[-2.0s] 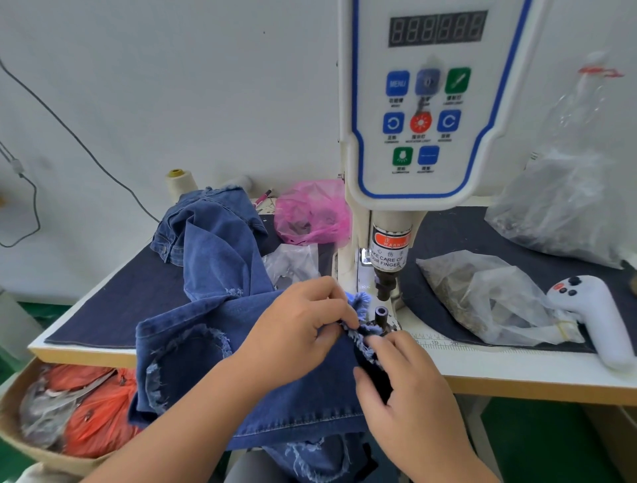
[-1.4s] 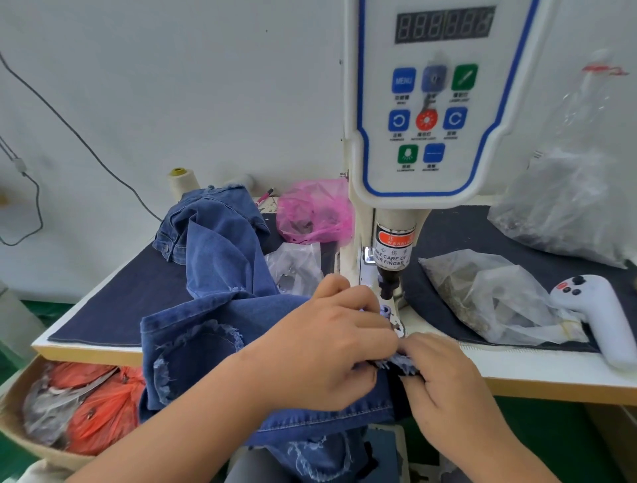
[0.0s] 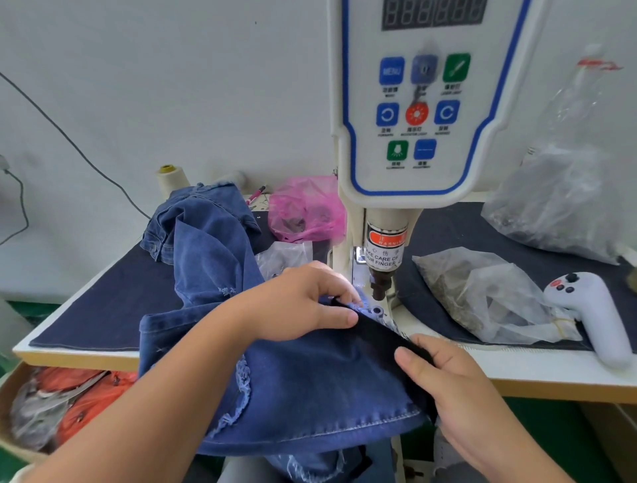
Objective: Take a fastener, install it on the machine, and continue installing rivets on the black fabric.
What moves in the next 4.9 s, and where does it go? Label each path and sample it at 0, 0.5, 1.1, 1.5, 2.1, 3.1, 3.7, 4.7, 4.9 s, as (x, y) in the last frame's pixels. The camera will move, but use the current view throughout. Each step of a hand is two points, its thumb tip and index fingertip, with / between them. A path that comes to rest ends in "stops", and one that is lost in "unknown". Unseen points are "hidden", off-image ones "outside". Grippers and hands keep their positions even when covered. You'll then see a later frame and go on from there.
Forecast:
blue ripped jeans with black fabric patch: (274, 354) (255, 326) (250, 331) (247, 330) (247, 331) (248, 332) (248, 332) (250, 324) (245, 325)
left hand: (357, 316)/(354, 319) (359, 310)/(344, 327) (354, 307)/(341, 319) (358, 309)/(343, 320) (361, 309)/(348, 324) (357, 308)/(344, 324) (357, 309)/(340, 320) (364, 316)/(368, 325) (361, 329)/(371, 319)
right hand: (385, 353)/(376, 346) (403, 331)/(391, 332) (413, 324)/(399, 317) (423, 324)/(406, 314) (431, 326)/(417, 321) (431, 324)/(412, 315) (432, 323)/(414, 316) (428, 337)/(412, 316) (415, 343)/(407, 322)

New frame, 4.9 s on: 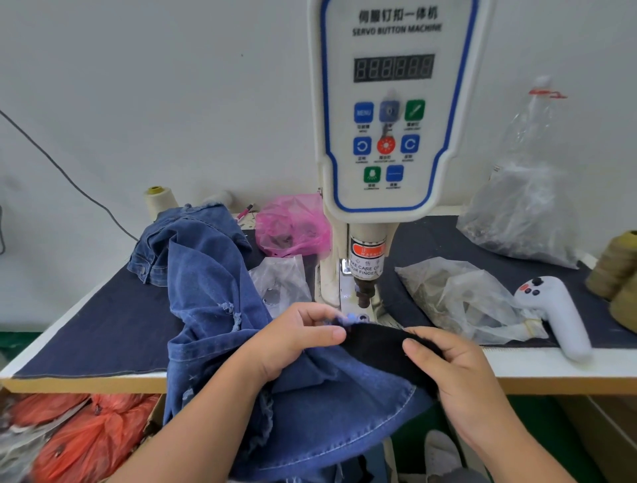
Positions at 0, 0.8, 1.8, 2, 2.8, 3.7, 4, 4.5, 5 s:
blue ripped jeans with black fabric patch: (239, 337) (275, 362) (268, 358) (270, 359) (276, 367) (247, 339) (246, 341) (241, 345) (240, 343)
small metal rivet cap: hidden hidden hidden hidden hidden (381, 310) (365, 313) (363, 309) (365, 306)
left hand: (349, 335)/(357, 326) (329, 309)/(329, 305) (335, 307)/(326, 309) (337, 322)/(341, 323) (328, 322)/(343, 330) (344, 321)/(332, 332) (345, 329)/(337, 341) (344, 330)/(338, 340) (344, 329)/(343, 337)
right hand: (399, 345)/(391, 327) (487, 308)/(472, 319) (463, 305)/(455, 315) (460, 311)/(455, 322) (461, 304)/(453, 303) (382, 309)/(384, 303) (363, 314)/(366, 308) (361, 313)/(366, 301) (373, 313)/(369, 295)

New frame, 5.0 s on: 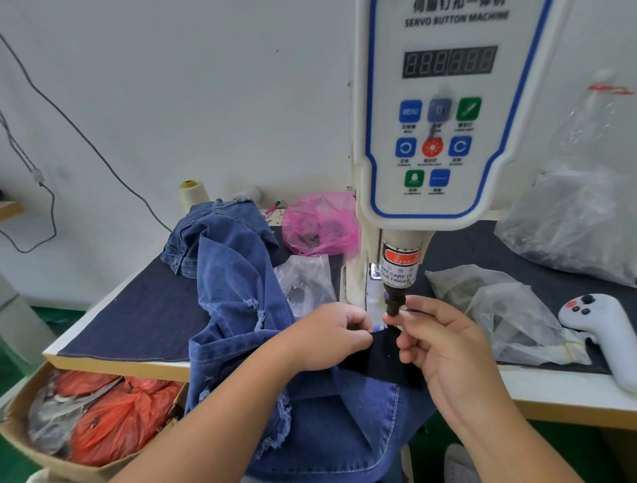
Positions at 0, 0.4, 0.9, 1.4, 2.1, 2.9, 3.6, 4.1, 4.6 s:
blue ripped jeans with black fabric patch: (264, 342) (281, 367) (292, 366) (297, 366) (293, 365) (266, 338) (266, 338) (258, 333) (289, 370)
left hand: (369, 335)/(368, 344) (320, 276)/(324, 293) (292, 287)/(294, 282) (290, 292)/(297, 291) (304, 277)/(314, 281) (390, 326)/(390, 326) (378, 319)/(382, 322) (374, 351)/(370, 355) (365, 324)/(374, 320)
right hand: (401, 322)/(398, 303) (407, 329)/(403, 311) (417, 346)/(408, 332) (401, 376)/(391, 363) (389, 370)/(394, 342) (386, 369)/(393, 344) (387, 376)/(406, 376) (390, 376)/(406, 380) (406, 334)/(398, 326)

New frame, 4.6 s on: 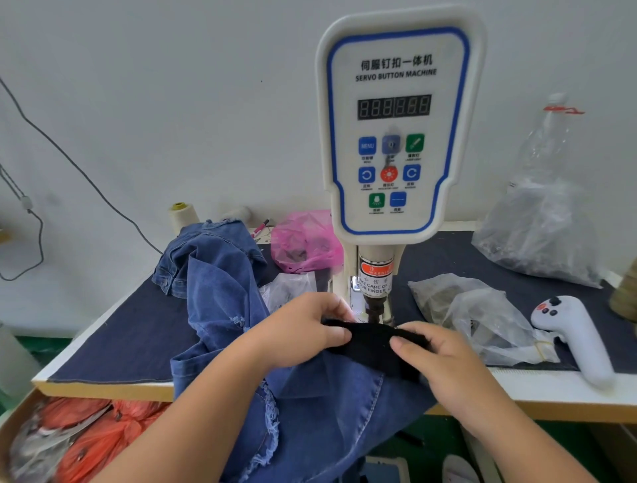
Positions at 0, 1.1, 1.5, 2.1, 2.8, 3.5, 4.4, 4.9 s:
blue ripped jeans with black fabric patch: (279, 383) (273, 377) (269, 377) (277, 378) (250, 347) stops
left hand: (349, 333)/(356, 329) (341, 350)/(366, 329) (320, 335)/(340, 328) (334, 341)/(325, 348) (357, 341)/(365, 342) (348, 334)/(353, 340) (344, 336)/(352, 345) (337, 330)/(357, 341)
right hand: (387, 341)/(378, 334) (376, 384)/(374, 367) (377, 362)/(391, 383) (384, 371)/(381, 384) (391, 373)/(373, 358) (384, 337)/(371, 348) (385, 343)/(377, 353) (387, 343)/(381, 347)

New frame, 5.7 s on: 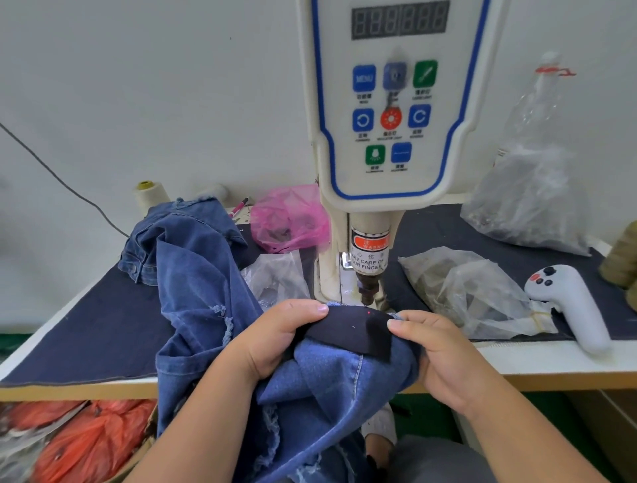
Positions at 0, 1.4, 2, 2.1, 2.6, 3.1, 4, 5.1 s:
left hand: (330, 311)/(344, 322) (333, 319)/(332, 326) (333, 319)/(330, 326) (332, 319)/(325, 326) (325, 316)/(328, 320) (324, 315)/(327, 321) (324, 313)/(329, 321) (324, 313)/(331, 316)

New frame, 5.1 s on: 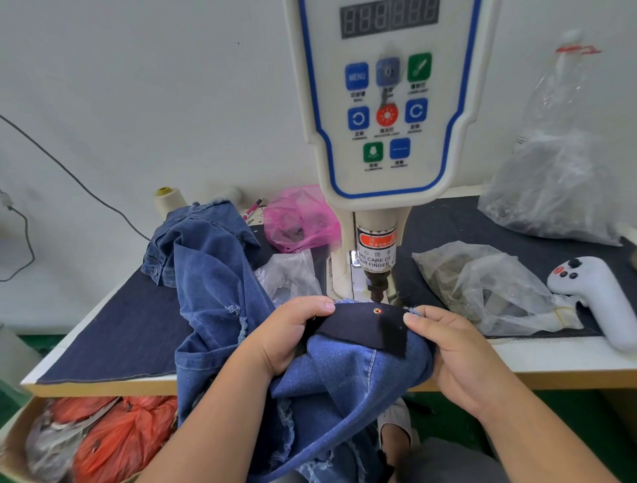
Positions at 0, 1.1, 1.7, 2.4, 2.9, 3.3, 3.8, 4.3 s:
blue ripped jeans with black fabric patch: (242, 332) (246, 336) (262, 360) (234, 347) (200, 345) (210, 346) (219, 357) (182, 341)
small clear bag of silver fasteners: (289, 277) (289, 277) (289, 277) (289, 277) (289, 277) (289, 277) (271, 291) (275, 295)
small metal rivet cap: (377, 311) (379, 315) (379, 330) hidden hidden hidden hidden hidden
left hand: (335, 311)/(343, 314) (342, 312)/(340, 322) (326, 287)/(318, 297) (227, 290)/(225, 262) (187, 245)/(200, 222) (222, 265)/(227, 247) (245, 313)/(176, 265) (153, 272)/(163, 251)
right hand: (403, 320)/(394, 328) (402, 328)/(405, 338) (394, 349)/(396, 353) unknown

